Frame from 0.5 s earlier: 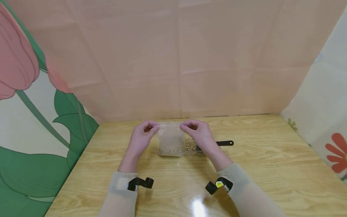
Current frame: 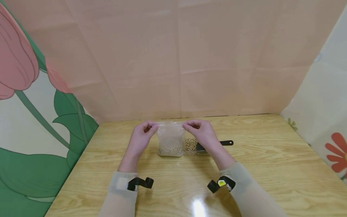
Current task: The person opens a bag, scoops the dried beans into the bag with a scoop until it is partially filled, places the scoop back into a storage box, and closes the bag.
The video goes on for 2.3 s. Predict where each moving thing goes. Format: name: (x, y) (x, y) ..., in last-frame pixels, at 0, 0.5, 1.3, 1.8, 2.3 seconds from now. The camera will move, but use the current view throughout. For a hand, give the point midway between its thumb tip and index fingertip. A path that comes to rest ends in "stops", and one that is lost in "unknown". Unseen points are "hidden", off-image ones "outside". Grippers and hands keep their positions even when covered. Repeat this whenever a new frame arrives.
right hand: (189, 125) (189, 127) (184, 128) (181, 128) (179, 128)

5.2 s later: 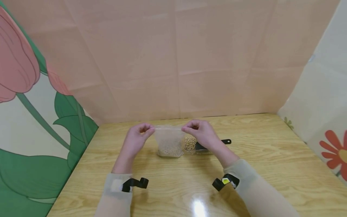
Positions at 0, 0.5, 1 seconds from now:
translucent zip bag of dried beans: (170, 142) (163, 146) (163, 142)
left hand: (161, 129) (154, 131) (155, 124)
right hand: (189, 130) (183, 131) (181, 125)

